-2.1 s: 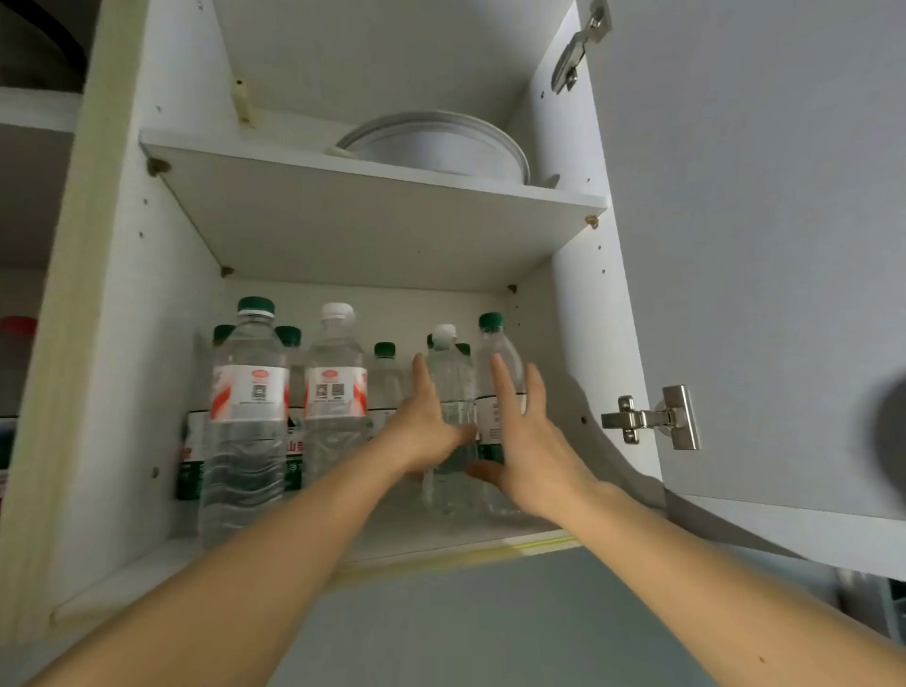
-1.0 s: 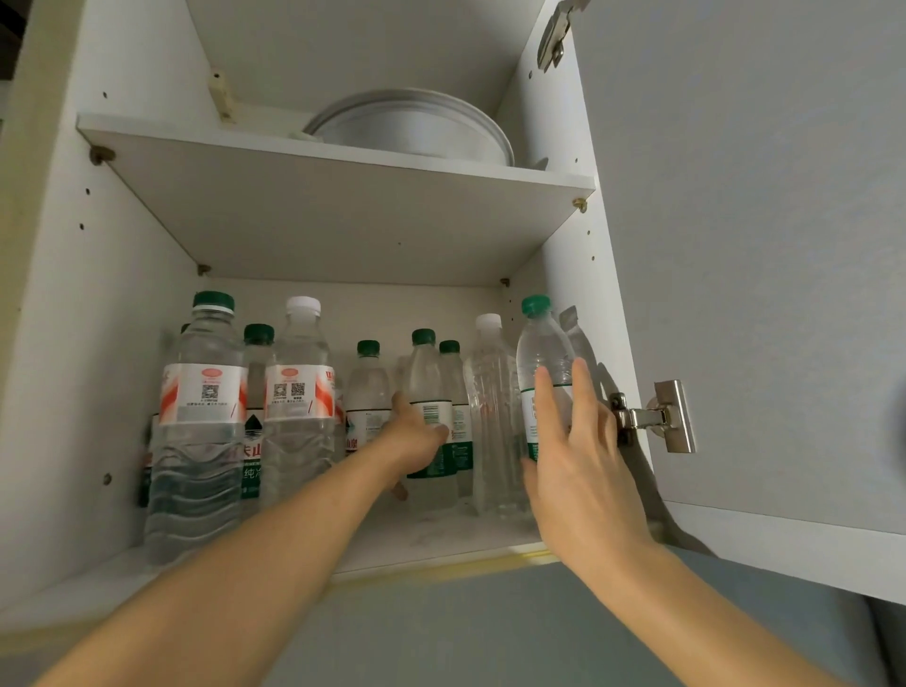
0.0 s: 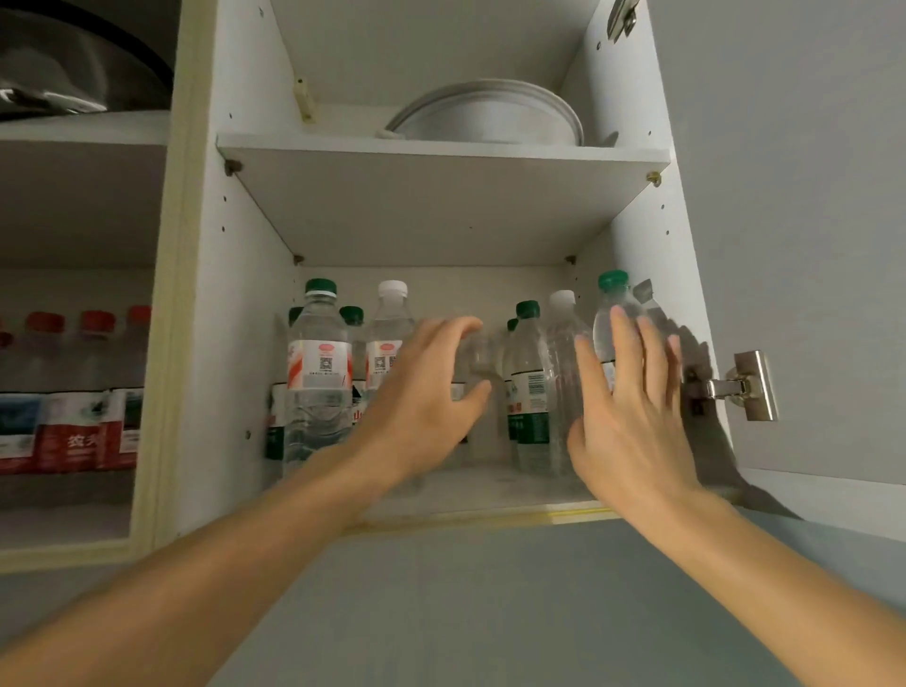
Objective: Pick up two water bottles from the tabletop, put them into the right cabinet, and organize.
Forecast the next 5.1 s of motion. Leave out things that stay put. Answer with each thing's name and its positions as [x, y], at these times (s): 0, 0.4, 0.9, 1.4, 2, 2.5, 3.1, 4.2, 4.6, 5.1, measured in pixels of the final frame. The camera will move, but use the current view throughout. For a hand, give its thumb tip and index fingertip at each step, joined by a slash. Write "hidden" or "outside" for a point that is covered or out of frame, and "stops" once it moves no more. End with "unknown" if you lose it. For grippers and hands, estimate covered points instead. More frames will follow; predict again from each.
green-capped water bottle with orange-white label: [319, 385] [319, 391] [382, 390] [421, 390] [401, 393] [398, 396] [396, 395] [402, 383] stops
white-capped water bottle with orange-white label: [386, 371] [396, 387] [439, 388] [474, 387] [448, 389] [444, 393] [440, 392] [448, 369] stops
green-capped water bottle with green-white label: [532, 388] [532, 388] [532, 388] [532, 388] [532, 388] [532, 388] [532, 388] [532, 388] [525, 389] [506, 390]
left hand: [493, 381]/[483, 318] [351, 383]/[290, 299] [409, 399]/[385, 343] [450, 439]/[421, 307] [424, 443]/[412, 316] [420, 440]/[409, 327] [396, 452]/[401, 332] [538, 371]/[507, 313] [537, 384]/[533, 344] [534, 373]/[500, 316]
right hand: [597, 422]/[590, 341] [369, 413]/[424, 341] [417, 422]/[435, 359] [453, 419]/[463, 362] [437, 426]/[437, 373] [430, 424]/[429, 381] [440, 424]/[436, 387] [555, 439]/[585, 333] [567, 446]/[583, 352] [588, 418]/[640, 331]

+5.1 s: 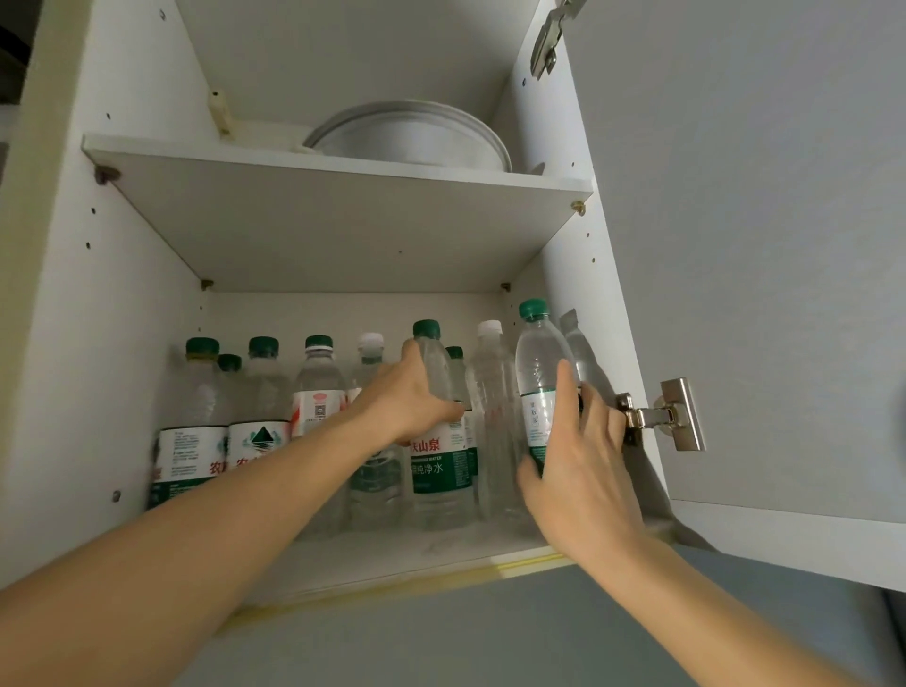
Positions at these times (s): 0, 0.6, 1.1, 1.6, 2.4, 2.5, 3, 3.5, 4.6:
white-capped clear bottle without label: [497, 421] [497, 421] [497, 421] [497, 421] [486, 420] [480, 423] [480, 424] [477, 421] hidden
green-capped water bottle with green-white label: [546, 408] [545, 410] [543, 410] [544, 409] [540, 413] [533, 413] [530, 416] [523, 416] [530, 415]
left hand: [466, 406]/[431, 345] [466, 406]/[419, 343] [445, 494]/[456, 368] [453, 488]/[450, 372] [521, 440]/[507, 339] [518, 434]/[497, 340] [516, 435]/[489, 345] [505, 454]/[497, 338] [519, 378]/[505, 336]
right hand: [523, 453]/[570, 359] [529, 452]/[578, 366] [527, 450]/[580, 366] [529, 452]/[575, 367] [526, 459]/[570, 367] [525, 459]/[564, 369] [533, 465]/[555, 393] [548, 485]/[538, 379] [595, 422]/[587, 354]

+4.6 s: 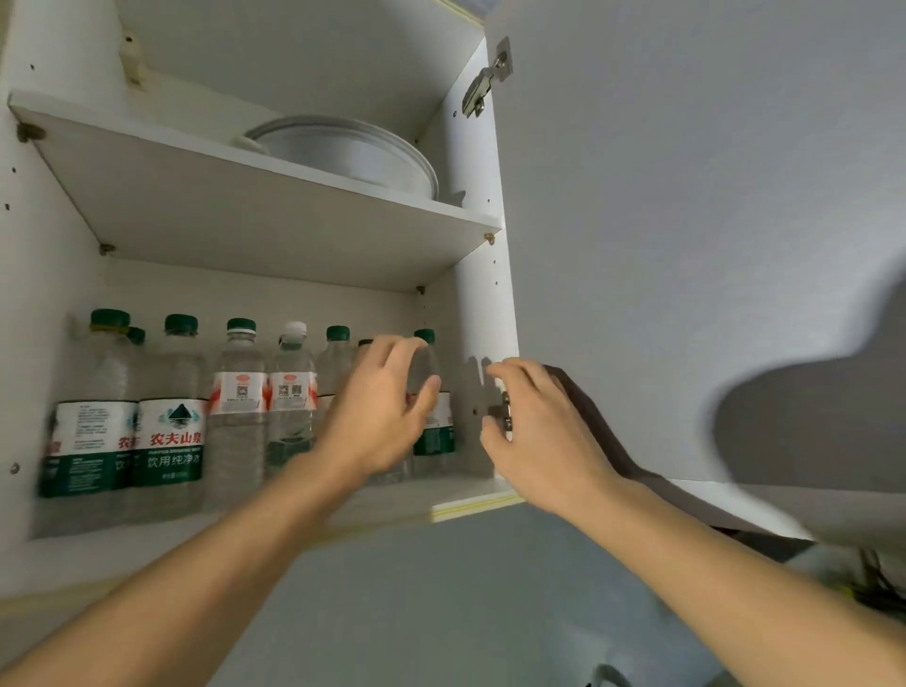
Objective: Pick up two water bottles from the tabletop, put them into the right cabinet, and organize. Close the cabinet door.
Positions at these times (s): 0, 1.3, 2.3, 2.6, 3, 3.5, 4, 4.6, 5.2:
grey cabinet door: [701, 255] outside outside [251, 71] [334, 164] [203, 102] stops
left hand: [435, 374]/[425, 340] outside outside outside outside [63, 420]/outside unknown

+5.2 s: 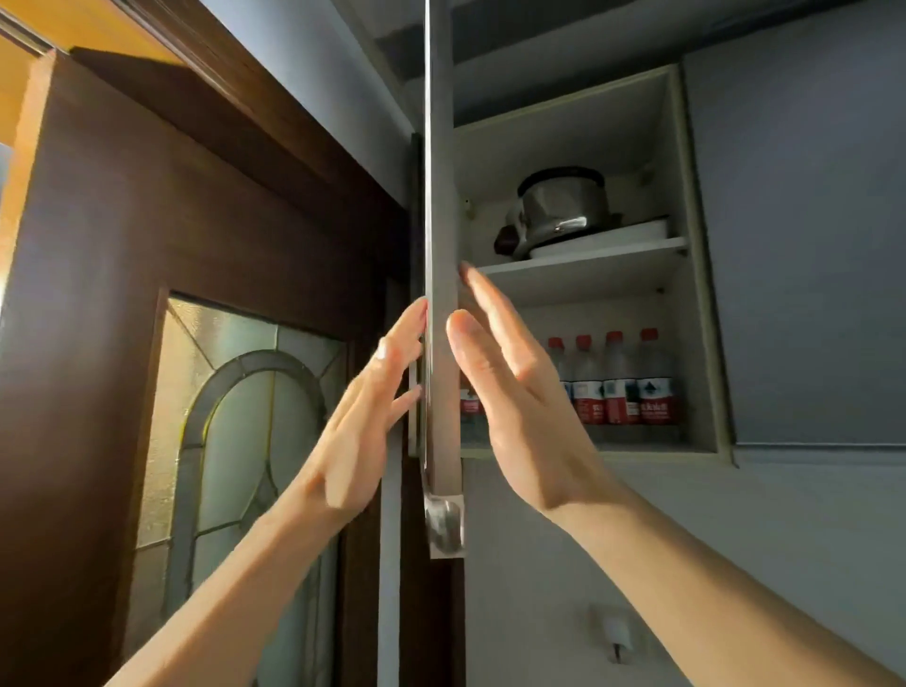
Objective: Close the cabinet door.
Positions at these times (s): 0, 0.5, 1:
grey cabinet door: [442, 262] [542, 260] [542, 276]
left hand: [398, 339]/[424, 290] [652, 405]/[616, 332] [667, 406]/[627, 352]
right hand: [444, 329]/[462, 258] [677, 360]/[711, 290] [713, 378]/[739, 321]

